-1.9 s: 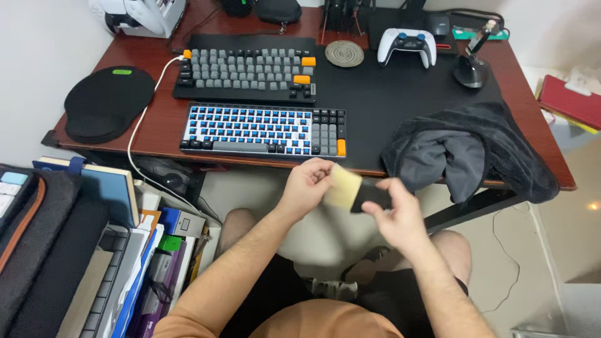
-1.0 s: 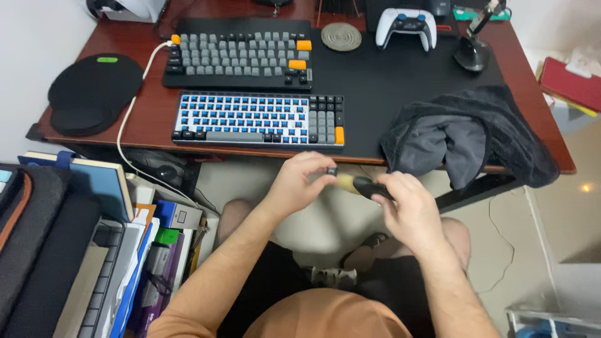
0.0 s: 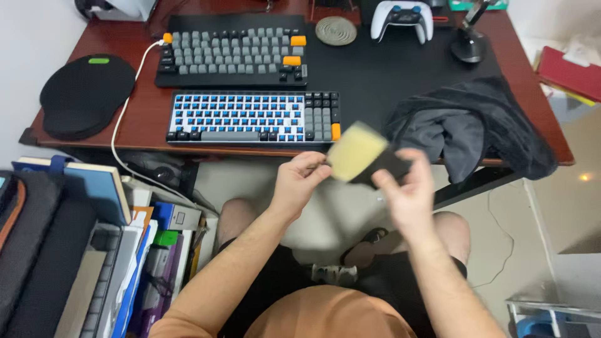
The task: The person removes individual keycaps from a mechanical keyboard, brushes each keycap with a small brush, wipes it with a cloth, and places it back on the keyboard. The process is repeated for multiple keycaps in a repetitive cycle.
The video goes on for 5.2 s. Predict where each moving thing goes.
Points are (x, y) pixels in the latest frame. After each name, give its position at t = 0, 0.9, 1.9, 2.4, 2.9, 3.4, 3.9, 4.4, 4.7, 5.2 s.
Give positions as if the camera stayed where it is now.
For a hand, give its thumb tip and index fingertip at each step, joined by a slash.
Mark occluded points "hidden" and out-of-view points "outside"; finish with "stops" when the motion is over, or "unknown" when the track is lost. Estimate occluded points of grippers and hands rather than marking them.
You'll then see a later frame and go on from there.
black brush with yellow bristles: (368, 160) (351, 175) (368, 84) stops
dark grey cloth: (465, 128) (465, 128) (465, 128) (472, 134) (483, 134) (489, 133) (485, 132) (481, 131) (474, 130) (473, 126)
small black keycap: (326, 163) hidden (326, 167) (382, 134) (378, 135) hidden hidden hidden hidden hidden
left hand: (327, 169)/(329, 160) (327, 176)/(330, 168) (329, 175)/(330, 165) (383, 136)/(384, 127) (379, 131)/(382, 123) (381, 132)/(386, 125) (380, 135)/(385, 134) (378, 134)/(383, 125) (374, 134)/(381, 128) (376, 132)/(379, 128)
right hand: (374, 180)/(391, 163) (370, 190)/(373, 178) (385, 111)/(418, 102) (392, 141)/(392, 136) (394, 142)/(392, 135) (397, 144)/(392, 138) (399, 148)/(398, 148) (394, 147)/(390, 138) (392, 151)/(389, 145) (394, 148)/(390, 137)

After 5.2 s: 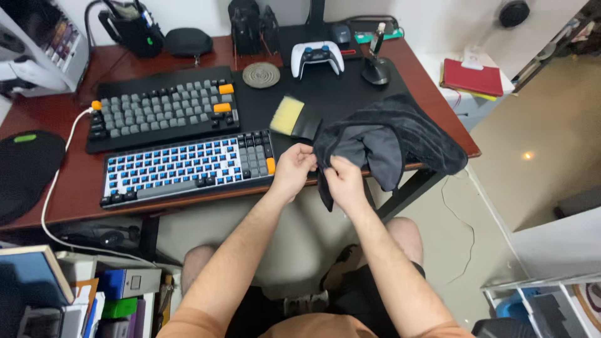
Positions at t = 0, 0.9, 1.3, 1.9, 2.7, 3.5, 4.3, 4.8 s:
left hand: (315, 158)/(317, 154) (317, 158)/(317, 155) (319, 160)/(319, 157) (322, 158)/(319, 153) (321, 161)/(321, 159) (225, 175)/(222, 164) (223, 182)/(219, 177) (222, 189)/(219, 182)
right hand: (330, 169)/(325, 160) (329, 171)/(330, 171) (330, 170)/(329, 167) (330, 172)/(327, 168) (330, 172)/(325, 163) (299, 180)/(311, 158) (240, 188)/(241, 173) (250, 189)/(252, 178)

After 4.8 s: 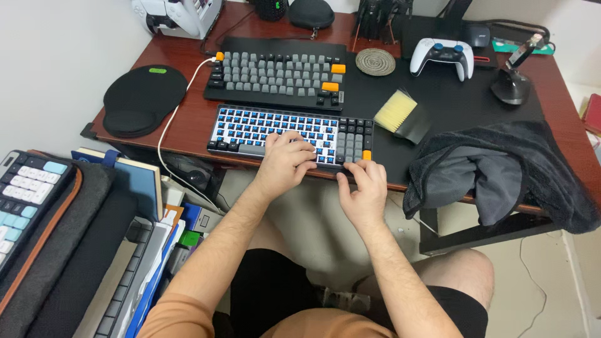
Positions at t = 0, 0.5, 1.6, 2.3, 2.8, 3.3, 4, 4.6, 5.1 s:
black brush with yellow bristles: (404, 115) (404, 115) (395, 119) (364, 193) (370, 209) (371, 207) (397, 202) (374, 217) (390, 195)
small black keycap: hidden hidden hidden hidden hidden (344, 201) (355, 195) stops
left hand: (314, 167)/(313, 159) (313, 165)/(316, 154) (318, 101)/(315, 93) (343, 174)/(348, 165) (350, 188)/(355, 183) (350, 207)/(350, 198) (354, 197)/(360, 191) (353, 195)/(358, 192) (355, 201)/(359, 196)
right hand: (341, 175)/(347, 165) (340, 177)/(346, 167) (401, 122)/(440, 107) (376, 205)/(390, 189) (380, 215)/(393, 200) (391, 223)/(397, 212) (403, 219)/(419, 211) (383, 224)/(398, 212) (399, 213)/(414, 203)

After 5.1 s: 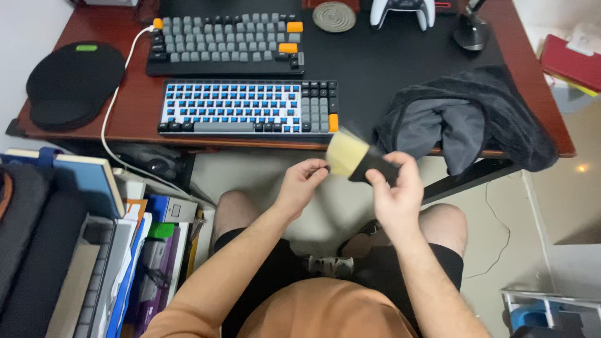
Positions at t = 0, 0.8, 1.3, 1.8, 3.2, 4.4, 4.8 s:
black brush with yellow bristles: (360, 161) (355, 172) (370, 157) (382, 87) (356, 78) stops
dark grey cloth: (463, 119) (463, 119) (463, 119) (463, 119) (481, 121) (478, 123) (481, 129)
small black keycap: (327, 168) (327, 172) (326, 165) (323, 155) hidden hidden hidden
left hand: (326, 170)/(330, 165) (328, 177)/(330, 167) (326, 166)/(330, 160) (323, 160)/(324, 152) (364, 137)/(368, 132) (359, 141)/(363, 128) (367, 138)/(372, 131)
right hand: (371, 177)/(384, 165) (372, 184)/(373, 171) (380, 171)/(395, 159) (395, 93)/(420, 76) (394, 153)/(388, 146) (386, 152)/(385, 139) (391, 153)/(387, 139)

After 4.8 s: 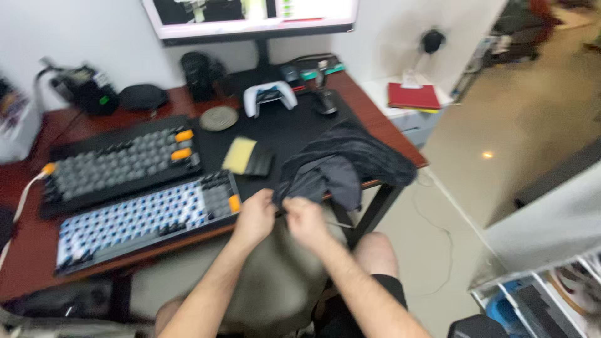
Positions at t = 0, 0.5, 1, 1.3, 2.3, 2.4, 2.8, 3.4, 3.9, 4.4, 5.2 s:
black brush with yellow bristles: (248, 158) (248, 158) (248, 158) (248, 158) (248, 158) (248, 158) (248, 158) (248, 158) (248, 158) (243, 145) (276, 224)
dark grey cloth: (343, 167) (326, 174) (321, 171) (321, 171) (321, 171) (321, 171) (330, 168) (332, 165) (338, 165) (331, 164) (331, 164)
small black keycap: hidden (224, 218) (171, 226) (170, 227) hidden hidden hidden (177, 223) stops
small black keycap: hidden hidden hidden hidden hidden hidden hidden hidden (193, 168) (212, 197) (237, 212)
left hand: (270, 202)/(273, 195) (233, 220)/(231, 209) (187, 227)/(184, 219) (187, 229)/(184, 221) (186, 238)/(182, 227) (185, 238)/(177, 224) (184, 169)/(180, 161) (187, 171)/(180, 165) (198, 177)/(192, 166) (214, 203)/(211, 191) (254, 211)/(256, 204)
right hand: (290, 209)/(282, 199) (262, 222)/(270, 205) (190, 231)/(188, 219) (199, 229)/(199, 220) (222, 229)/(224, 220) (232, 228)/(235, 217) (258, 222)/(282, 204) (268, 219)/(286, 219) (268, 208)/(285, 204) (248, 166)/(269, 139) (289, 228)/(296, 207)

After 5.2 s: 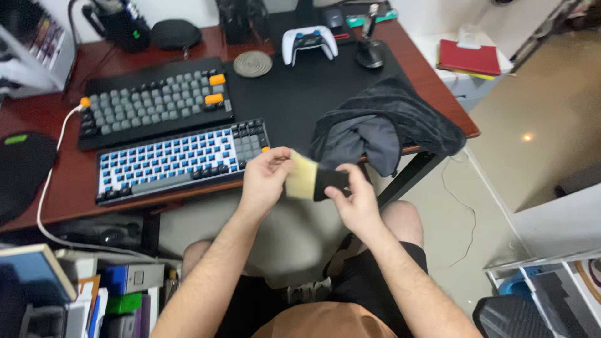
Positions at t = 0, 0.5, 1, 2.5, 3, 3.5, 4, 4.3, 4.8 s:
black brush with yellow bristles: (315, 179) (323, 171) (329, 177) (308, 185) (303, 210) (306, 187) (319, 147) (308, 107) (287, 95)
small black keycap: (276, 163) (293, 175) (294, 177) hidden (281, 180) (282, 183) (284, 186) (287, 160) (280, 168)
left hand: (292, 164)/(294, 157) (295, 183)/(287, 147) (291, 183)/(277, 148) (282, 190)/(267, 165) (280, 187)/(263, 162) (285, 196)/(273, 154) (288, 190)/(267, 163) (286, 168)/(276, 151) (285, 173)/(282, 161)
right hand: (327, 185)/(336, 165) (343, 182)/(346, 169) (345, 183)/(347, 167) (326, 194)/(331, 173) (316, 210)/(319, 187) (328, 191)/(328, 176) (332, 163)/(344, 141) (317, 116)/(334, 98) (315, 123)/(336, 119)

